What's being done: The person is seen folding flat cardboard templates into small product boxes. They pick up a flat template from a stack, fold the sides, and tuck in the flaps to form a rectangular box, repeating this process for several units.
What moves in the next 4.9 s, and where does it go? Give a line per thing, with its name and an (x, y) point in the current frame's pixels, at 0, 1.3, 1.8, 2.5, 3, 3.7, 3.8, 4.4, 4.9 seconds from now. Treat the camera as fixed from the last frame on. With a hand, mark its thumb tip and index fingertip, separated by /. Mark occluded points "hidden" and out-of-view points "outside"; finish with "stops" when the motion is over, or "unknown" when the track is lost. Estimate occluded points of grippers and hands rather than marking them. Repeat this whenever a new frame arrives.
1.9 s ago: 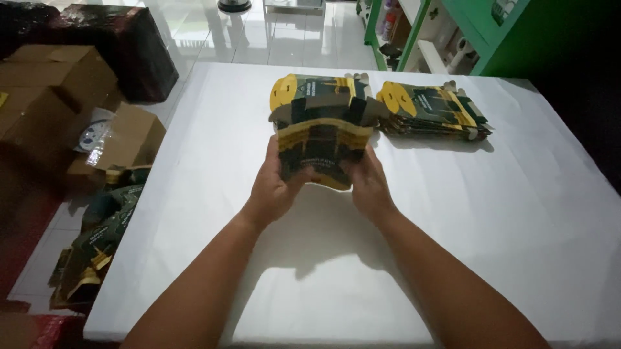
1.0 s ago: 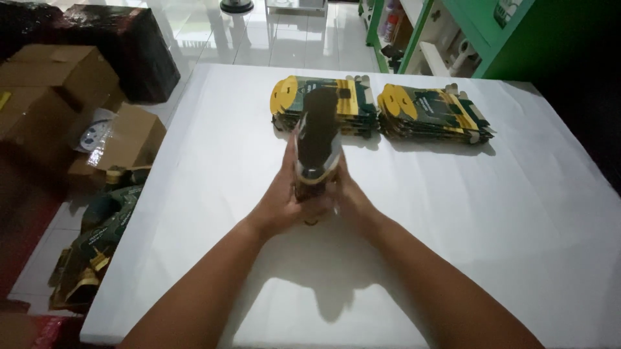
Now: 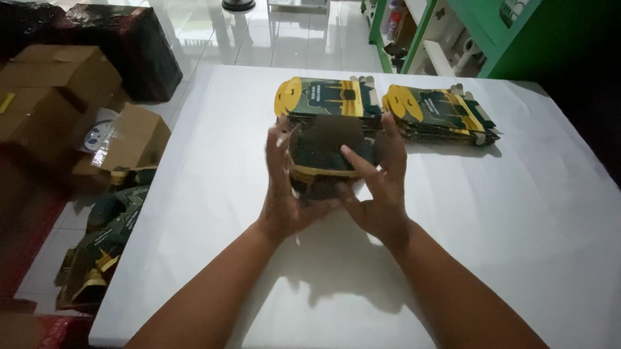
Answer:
green and yellow cardboard box: (325, 160) (325, 170) (336, 167) (336, 167) (336, 165) (340, 156) (344, 154) (343, 159) (335, 165)
left hand: (353, 201)/(275, 127) (295, 156)/(302, 144) (328, 183)/(332, 157) (333, 193)/(329, 171) (334, 190)/(329, 175) (302, 168)/(302, 128) (310, 167)/(305, 133) (334, 191)/(340, 170) (331, 190)/(330, 163)
right hand: (338, 180)/(341, 152) (351, 178)/(350, 159) (332, 194)/(345, 170) (338, 186)/(339, 174) (335, 187)/(343, 178) (359, 172)/(379, 150) (366, 166)/(382, 145) (356, 167)/(342, 147) (336, 189)/(370, 164)

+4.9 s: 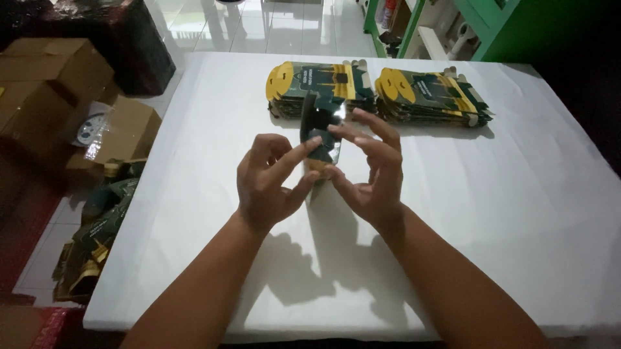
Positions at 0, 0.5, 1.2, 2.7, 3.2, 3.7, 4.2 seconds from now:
left hand: (319, 169)/(318, 142) (314, 167)/(310, 156) (321, 172)/(302, 151) (324, 170)/(303, 172) (322, 169)/(302, 172) (315, 165)/(320, 139) (323, 171)/(320, 150)
right hand: (324, 168)/(356, 140) (325, 162)/(327, 158) (325, 173)/(318, 162) (326, 155)/(339, 163) (326, 156)/(340, 162) (335, 159)/(329, 138) (330, 155)/(331, 144)

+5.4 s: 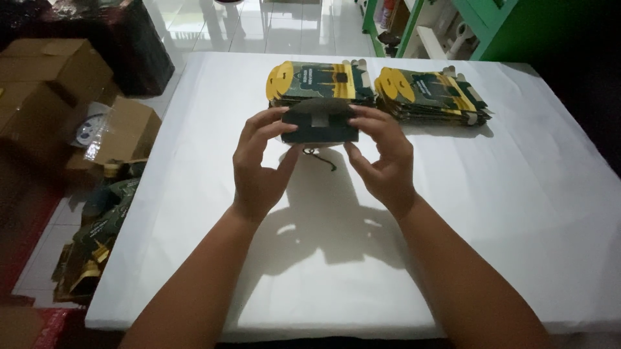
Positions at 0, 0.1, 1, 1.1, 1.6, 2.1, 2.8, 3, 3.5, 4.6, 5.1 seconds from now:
green and yellow cardboard box: (319, 126) (320, 126) (328, 152) (330, 156) (332, 160) (331, 158) (331, 157) (331, 157) (332, 157) (319, 140) (322, 158)
left hand: (299, 140)/(293, 124) (299, 139)/(293, 125) (338, 190)/(324, 138) (337, 195)/(327, 143) (334, 200)/(332, 154) (334, 195)/(327, 151) (334, 195)/(323, 149) (336, 193)/(324, 150) (335, 193)/(325, 149) (336, 179)/(301, 123) (325, 179)/(306, 138)
right hand: (346, 144)/(352, 123) (347, 144)/(351, 121) (354, 175)/(337, 138) (357, 174)/(339, 137) (338, 170)/(346, 136) (336, 162)/(347, 137) (339, 157)/(343, 133) (340, 158)/(342, 135) (338, 157)/(342, 131) (313, 182)/(346, 118) (338, 170)/(340, 124)

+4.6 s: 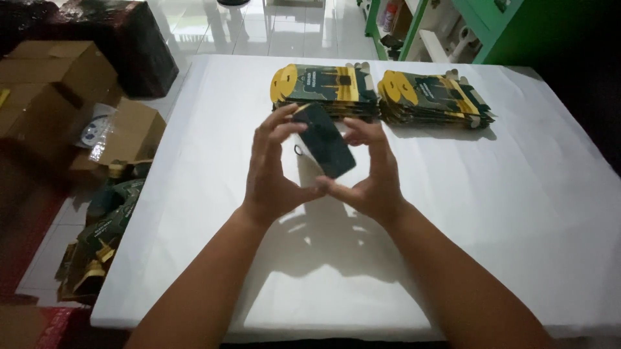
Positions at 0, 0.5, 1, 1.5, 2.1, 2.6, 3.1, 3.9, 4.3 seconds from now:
green and yellow cardboard box: (323, 142) (326, 159) (327, 162) (330, 127) (336, 116) (313, 150) (311, 150) (319, 153) (322, 157)
left hand: (339, 180)/(305, 125) (329, 180)/(310, 139) (327, 183)/(311, 145) (309, 150)/(286, 116) (319, 147)/(268, 104) (341, 189)/(286, 105) (329, 173)/(282, 111) (338, 185)/(303, 125) (319, 163)/(316, 132)
right hand: (317, 183)/(349, 120) (341, 171)/(344, 126) (340, 178)/(346, 145) (343, 146)/(380, 110) (350, 130)/(375, 110) (345, 158)/(322, 121) (354, 132)/(357, 134) (338, 171)/(335, 141) (340, 154)/(338, 150)

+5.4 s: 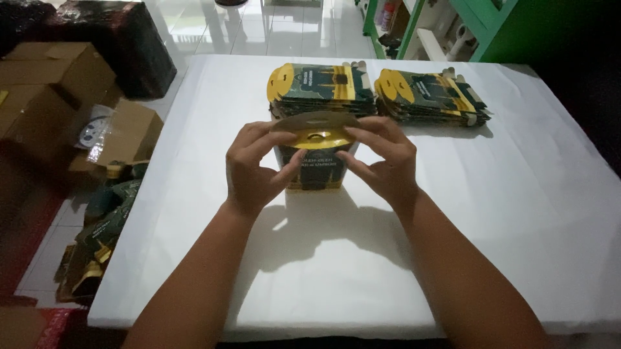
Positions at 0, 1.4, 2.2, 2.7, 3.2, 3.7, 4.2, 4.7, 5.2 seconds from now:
green and yellow cardboard box: (315, 153) (319, 156) (322, 157) (328, 148) (65, 153) (89, 216) stops
green and yellow cardboard box: (430, 90) (430, 90) (430, 90) (430, 90) (430, 90) (430, 90) (430, 90) (429, 90) (447, 98)
left hand: (304, 149)/(295, 136) (297, 141)/(297, 139) (310, 149)/(315, 135) (313, 184)/(300, 151) (30, 177)/(11, 172) (134, 132)/(127, 122) (332, 173)/(325, 148) (322, 169)/(318, 154) (318, 155)/(308, 143)
right hand: (339, 152)/(344, 130) (342, 147)/(340, 133) (339, 148)/(344, 137) (289, 197)/(298, 163) (317, 200)/(312, 183) (323, 196)/(318, 180) (384, 129)/(389, 120) (433, 117)/(432, 110) (478, 96)/(475, 97)

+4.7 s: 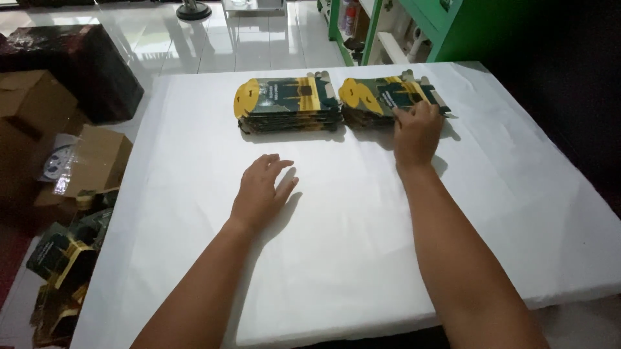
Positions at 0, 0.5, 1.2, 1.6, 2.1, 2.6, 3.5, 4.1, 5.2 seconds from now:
green and yellow cardboard box: (393, 95) (409, 103) (333, 99) (428, 95) (386, 69) (289, 138) (288, 151) (297, 159) (293, 168)
left hand: (298, 181)/(292, 167) (292, 168)/(283, 156) (274, 150)/(281, 138) (278, 148)/(295, 144) (274, 152)/(273, 134) (281, 156)/(275, 139) (315, 190)/(284, 132) (319, 188)/(252, 123) (268, 164)/(276, 160)
right hand: (399, 120)/(397, 113) (436, 99)/(434, 99) (388, 118)/(387, 119) (447, 119)/(464, 115) (396, 118)/(407, 106) (315, 162)/(314, 127) (301, 160)/(282, 133) (317, 163)/(315, 143) (324, 164)/(320, 156)

